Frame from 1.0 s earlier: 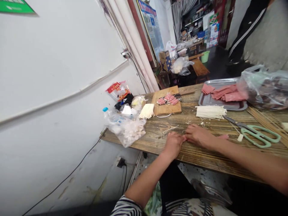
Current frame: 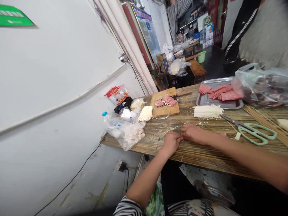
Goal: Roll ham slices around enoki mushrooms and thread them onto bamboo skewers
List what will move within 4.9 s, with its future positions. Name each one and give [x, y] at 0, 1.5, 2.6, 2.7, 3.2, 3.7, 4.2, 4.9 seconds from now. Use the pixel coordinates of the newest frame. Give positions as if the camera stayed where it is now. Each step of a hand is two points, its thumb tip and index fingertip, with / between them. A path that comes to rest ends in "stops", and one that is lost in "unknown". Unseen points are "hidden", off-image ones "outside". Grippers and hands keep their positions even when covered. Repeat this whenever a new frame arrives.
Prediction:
ham and enoki roll: [223, 147] [223, 147] [223, 147] [223, 147] [223, 147] [223, 147] [223, 147] [214, 143]
bamboo skewer: hidden [228, 150] [226, 151] [226, 151] [225, 151] [225, 151] [224, 151] [221, 148]
left hand: [183, 138]/[184, 140] [196, 133]/[197, 132] stops
right hand: [182, 138]/[186, 140] [238, 156]/[232, 154] [238, 159]/[231, 160] [239, 159]/[231, 160] [237, 158]/[230, 159] [235, 157]/[230, 159] [233, 157]/[229, 159] [229, 153]/[226, 156]

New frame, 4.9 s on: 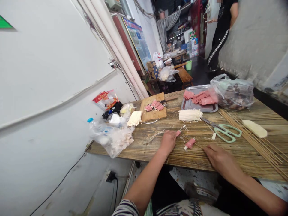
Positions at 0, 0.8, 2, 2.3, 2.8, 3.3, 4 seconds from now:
ham and enoki roll: [178, 133] [177, 133] [190, 131] stops
ham and enoki roll: [190, 143] [180, 137] [194, 133] stops
bamboo skewer: [201, 147] [189, 140] [203, 135] [208, 136] stops
left hand: [179, 133]/[181, 136] [179, 133]/[181, 137] [170, 134]/[172, 130] [170, 135]/[172, 130] [171, 135]/[174, 130] [173, 136]/[176, 131] [173, 136]/[176, 131]
right hand: [206, 151]/[205, 154] [194, 143]/[192, 146] [207, 138]/[206, 140] [212, 136]/[212, 138] [185, 116]/[187, 117] [182, 115]/[183, 116] unknown

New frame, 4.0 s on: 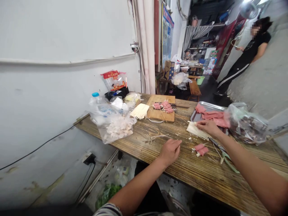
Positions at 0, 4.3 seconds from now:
left hand: [180, 146]/[184, 142] [172, 140]/[175, 140]

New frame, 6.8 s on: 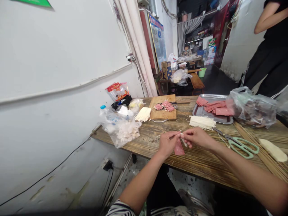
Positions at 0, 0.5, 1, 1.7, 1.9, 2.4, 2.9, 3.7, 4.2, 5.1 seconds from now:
small bunch of enoki mushrooms: [182, 136] [179, 136] [180, 143] [180, 147] [180, 146] [179, 146] [179, 147] hidden hidden hidden
pink ham slice: [179, 148] [179, 148] [179, 148] [179, 148] [179, 148] [178, 145] [177, 144] stops
left hand: [180, 135]/[182, 133] [177, 139]/[180, 136] [179, 146]/[183, 145] [179, 148]/[180, 149] [178, 148]/[180, 148] [179, 150]/[180, 151] [181, 154]/[180, 154] [178, 147]/[181, 146] [178, 148]/[181, 148] [178, 149]/[179, 148]

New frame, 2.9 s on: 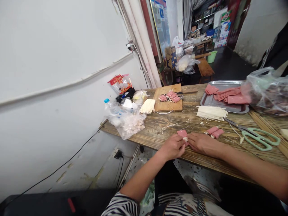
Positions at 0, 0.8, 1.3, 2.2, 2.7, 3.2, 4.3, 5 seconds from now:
left hand: [188, 146]/[186, 145] [185, 139]/[188, 138] [184, 139]/[187, 139] [184, 140]/[185, 140] [177, 136]/[179, 134] [180, 139]/[182, 137] [184, 139]/[183, 139] [183, 138]/[183, 138]
right hand: [189, 143]/[189, 146] [188, 135]/[189, 141] [187, 134]/[190, 138] [184, 140]/[184, 142] [182, 139]/[185, 143] [182, 139]/[185, 143] [186, 137]/[186, 140] [183, 139]/[184, 142]

